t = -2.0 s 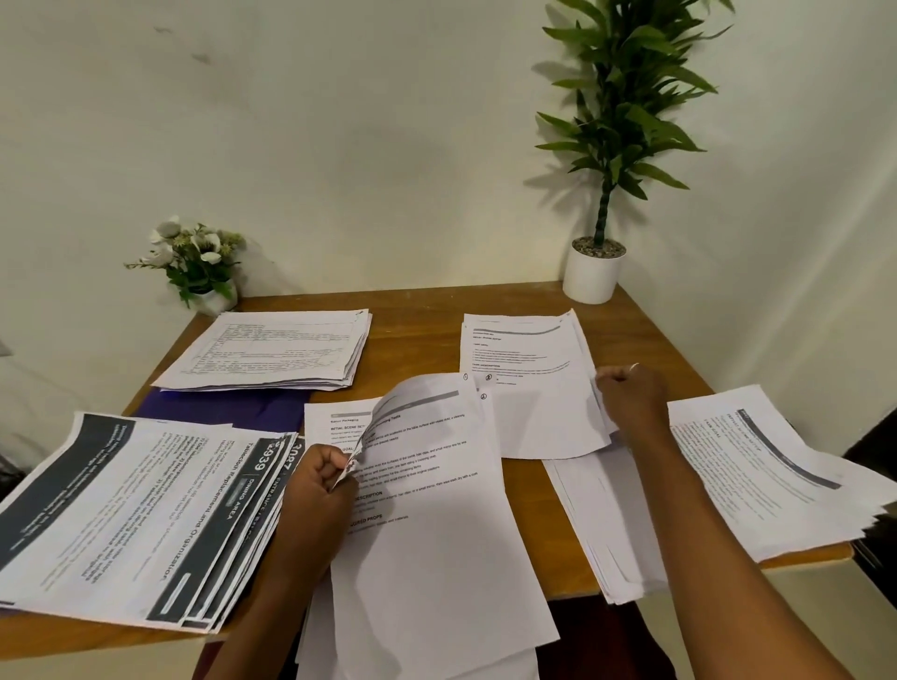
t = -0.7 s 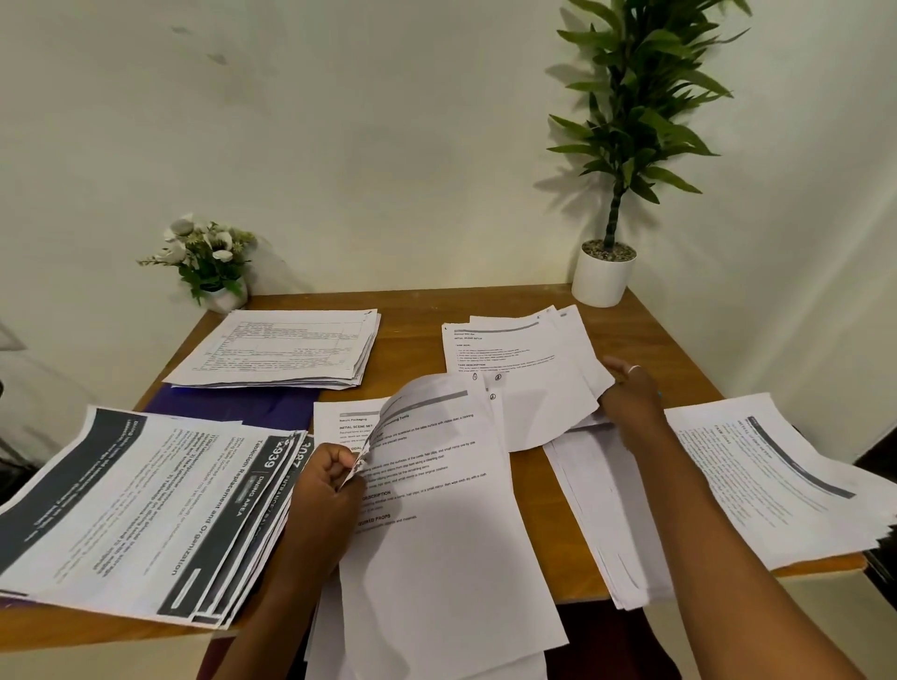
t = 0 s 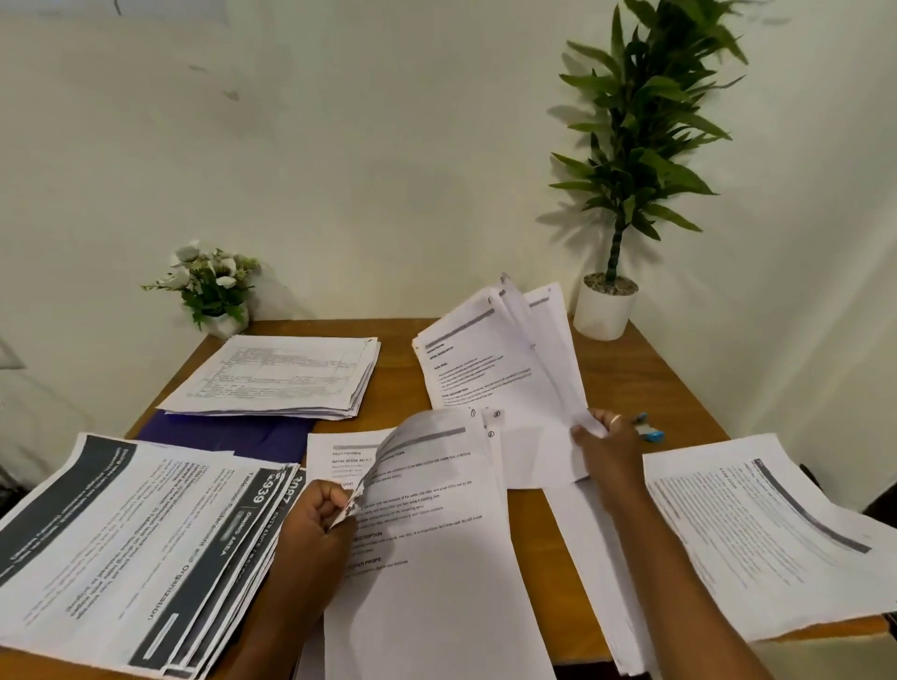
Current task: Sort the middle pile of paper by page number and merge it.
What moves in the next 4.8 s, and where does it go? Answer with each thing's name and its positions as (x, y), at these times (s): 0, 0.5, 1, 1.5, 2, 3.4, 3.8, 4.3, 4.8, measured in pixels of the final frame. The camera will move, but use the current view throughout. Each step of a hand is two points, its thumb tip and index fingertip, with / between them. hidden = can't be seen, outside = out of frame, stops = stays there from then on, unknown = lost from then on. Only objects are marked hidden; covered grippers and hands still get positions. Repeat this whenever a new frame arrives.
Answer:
bundle of printed sheets: (428, 554) (427, 530) (424, 525) (426, 524) (429, 529) (429, 556) (430, 558) (428, 558) (421, 554)
small stack of printed sheets: (505, 386) (505, 388) (497, 389) (495, 388) (499, 403) (517, 404) stops
printed sheet with gray header: hidden hidden hidden hidden hidden (604, 386) (599, 317) (516, 310) (489, 389)
right hand: (578, 422)/(588, 414) (579, 419)/(592, 417) (578, 421)/(586, 418) (579, 422)/(585, 418) (569, 413)/(569, 426) (607, 391)/(621, 389) (629, 325)/(637, 319) (585, 334)/(583, 316) (550, 425)/(547, 413)

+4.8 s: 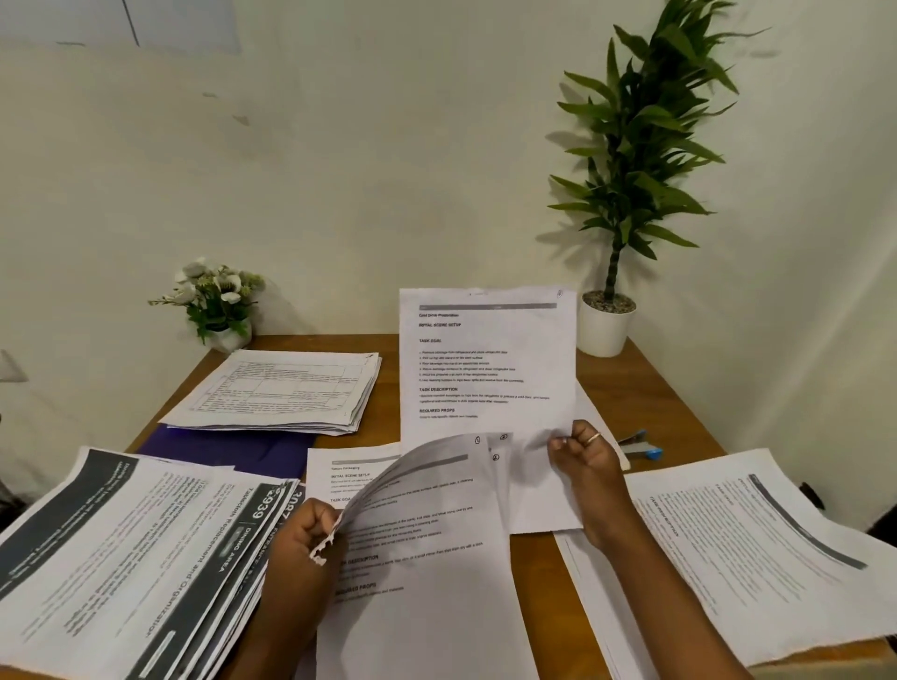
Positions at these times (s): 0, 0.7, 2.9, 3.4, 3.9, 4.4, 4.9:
bundle of printed sheets: (421, 572) (421, 574) hidden hidden (418, 673) (424, 636) (427, 644)
printed sheet with gray header: (489, 407) (474, 427) hidden hidden hidden hidden hidden
printed sheet with gray header: (338, 471) (338, 471) (387, 494) (374, 502) (381, 497) (388, 468) (490, 453)
right hand: (550, 443)/(547, 431) (539, 474)/(534, 459) (446, 464)/(456, 452) (432, 464)/(432, 471) (441, 450)/(451, 482) (457, 456)/(470, 473) (522, 426)/(538, 400)

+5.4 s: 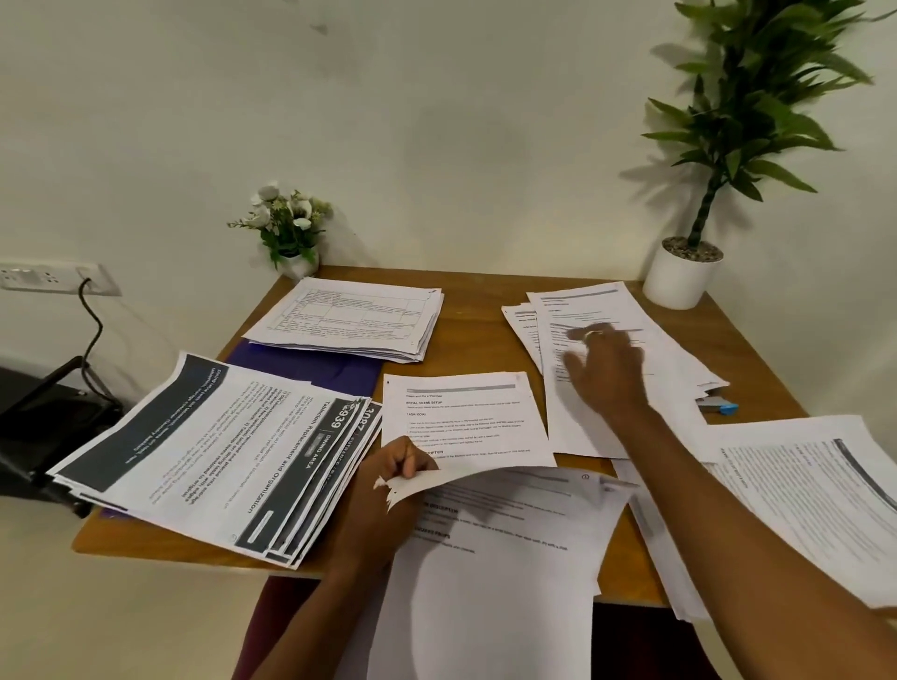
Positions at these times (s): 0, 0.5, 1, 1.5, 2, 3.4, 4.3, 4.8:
bundle of printed sheets: (491, 575) (493, 571) (492, 556) (490, 561) (489, 571) (494, 561) (494, 563) (494, 570)
printed sheet with gray header: (465, 421) (454, 419) (461, 402) (507, 411) (618, 401) (638, 403) hidden hidden
printed sheet with gray header: hidden hidden hidden (411, 408) (411, 408) (451, 404) (640, 406) (640, 406)
left hand: (432, 465)/(415, 479) (429, 464)/(409, 482) (415, 458)/(401, 478) (419, 463)/(401, 480) (428, 463)/(409, 479) (417, 464)/(403, 477) stops
right hand: (563, 356)/(568, 338) (505, 387)/(518, 355) (508, 416)/(520, 388) (548, 380)/(558, 382) (649, 362)/(670, 350) (505, 408)/(519, 392) (492, 388)/(511, 363) (478, 380)/(504, 345)

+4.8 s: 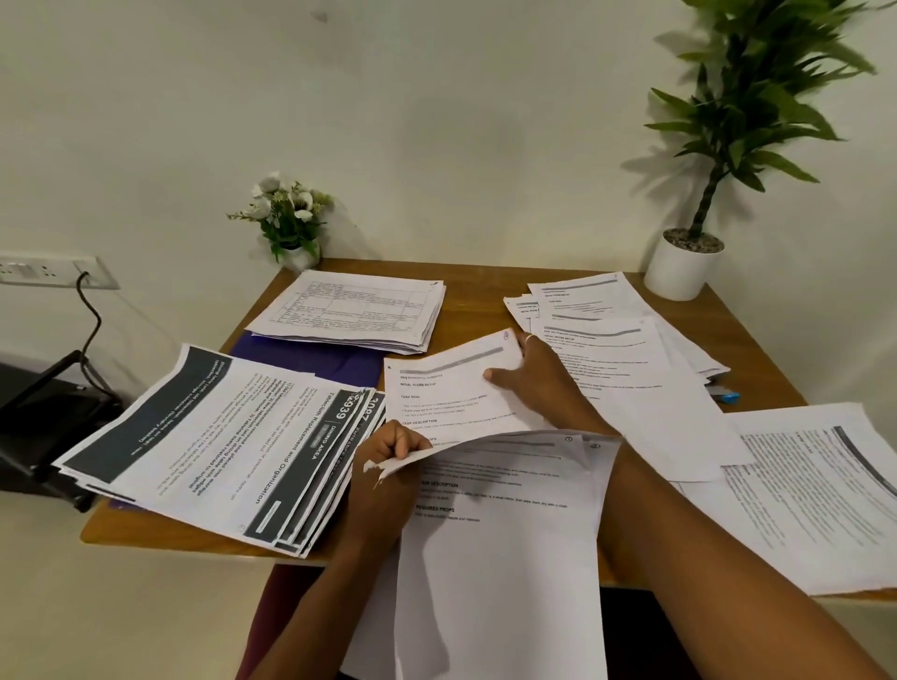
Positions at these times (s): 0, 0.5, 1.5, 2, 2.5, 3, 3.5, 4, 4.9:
bundle of printed sheets: (502, 557) (500, 559) (504, 523) (520, 512) (511, 532) (510, 534) (510, 541) (505, 525) (497, 516)
printed sheet with gray header: (455, 395) (465, 392) (498, 368) hidden hidden hidden hidden hidden hidden
left hand: (427, 450)/(407, 466) (420, 454)/(409, 467) (429, 432)/(402, 390) (436, 414)/(452, 406) (488, 427)/(473, 432) (487, 431)/(470, 438) (490, 433)/(480, 442) (475, 426)/(459, 444) (467, 429)/(448, 450)
right hand: (482, 370)/(508, 335) (529, 343)/(526, 340) (582, 405)/(571, 405) (558, 400)/(564, 388) (526, 414)/(522, 401) (550, 398)/(552, 373) (502, 439)/(526, 411) (519, 450)/(521, 421) (560, 453)/(513, 420)

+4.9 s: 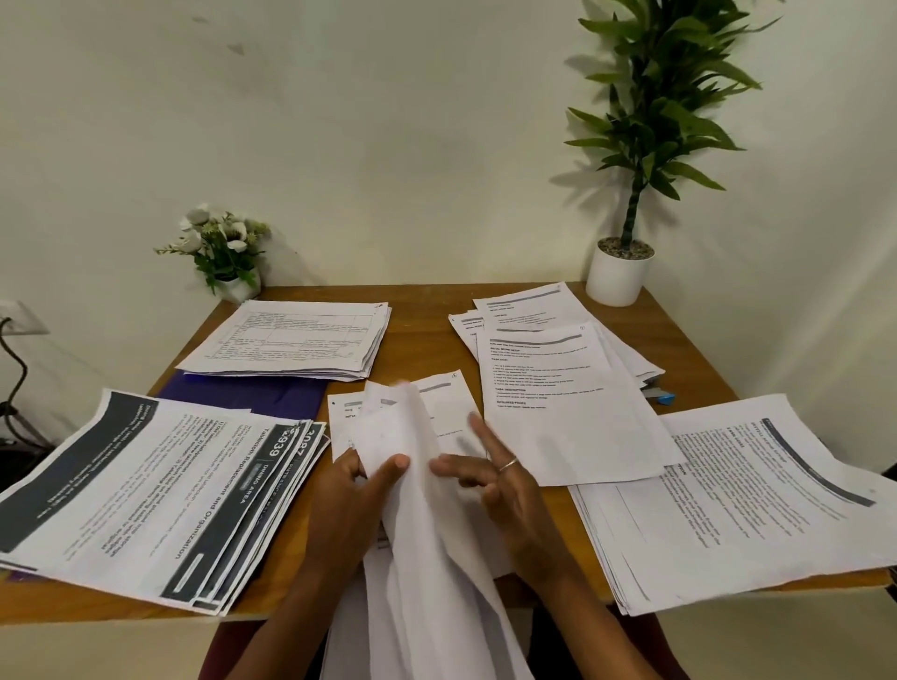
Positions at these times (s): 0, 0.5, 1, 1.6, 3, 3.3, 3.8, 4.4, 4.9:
bundle of printed sheets: (428, 547) (420, 553) (422, 515) (359, 477) (438, 512) (422, 505) (408, 524) (427, 518) (430, 518)
printed sheet with gray header: hidden hidden hidden hidden (581, 334) (531, 376) (497, 493) (506, 496) (507, 496)
printed sheet with gray header: (569, 404) (569, 404) (571, 395) (491, 430) (503, 481) (514, 532) hidden hidden hidden
left hand: (401, 456)/(382, 480) (390, 460)/(393, 452) (387, 461)/(388, 476) (306, 393)/(309, 402) (388, 436)/(391, 467) (367, 415)/(371, 414) (360, 443)/(366, 451) (376, 449)/(373, 476) (377, 449)/(371, 485)
right hand: (478, 476)/(440, 444) (443, 493)/(429, 482) (495, 463)/(521, 421) (447, 485)/(443, 473) (652, 331)/(653, 328) (596, 346)/(594, 345) (506, 457)/(530, 465) (572, 396)/(614, 379) (598, 391)/(637, 359)

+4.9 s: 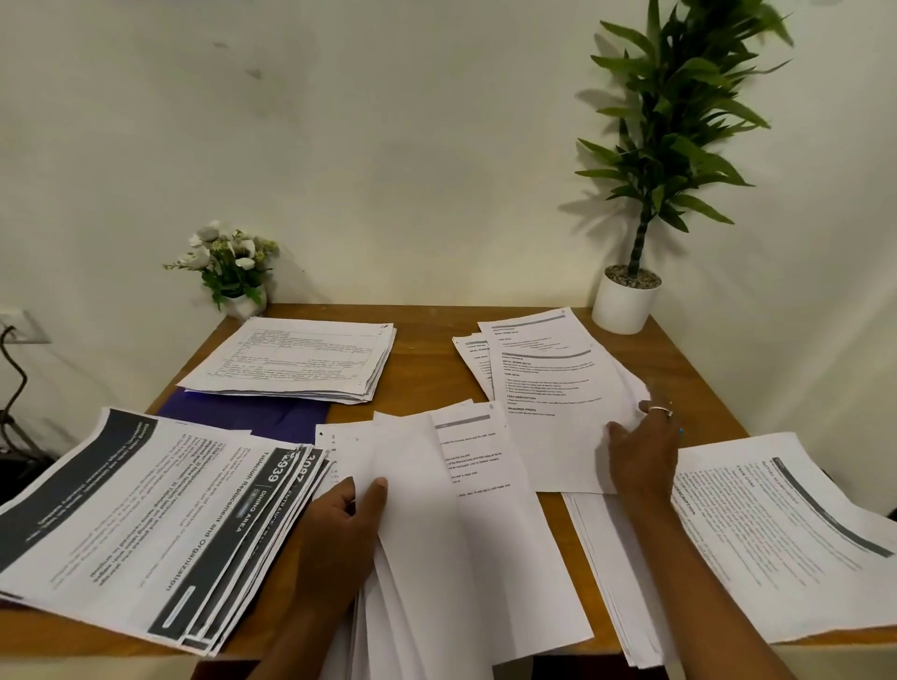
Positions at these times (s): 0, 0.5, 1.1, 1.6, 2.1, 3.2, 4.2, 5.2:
bundle of printed sheets: (432, 554) (424, 554) (413, 569) (429, 579) (427, 544) (444, 540) (448, 550) (445, 553)
printed sheet with gray header: (568, 414) (599, 363) (535, 552) (539, 550) (524, 532) hidden hidden hidden
printed sheet with gray header: (535, 327) (535, 327) (535, 327) (535, 327) (535, 327) (556, 375) (570, 377) (574, 326)
left hand: (379, 479)/(371, 516) (379, 478)/(365, 523) (361, 475)/(369, 478) (375, 480)/(365, 524) (377, 448)/(378, 485) (394, 471)/(384, 509) (393, 469)/(390, 495) (383, 462)/(388, 492)
right hand: (605, 422)/(646, 391) (659, 376)/(654, 367) (555, 515)/(564, 485) (506, 454)/(517, 436) (507, 457)/(513, 443) (596, 390)/(644, 380) (646, 375)/(648, 380) (626, 404)/(625, 385)

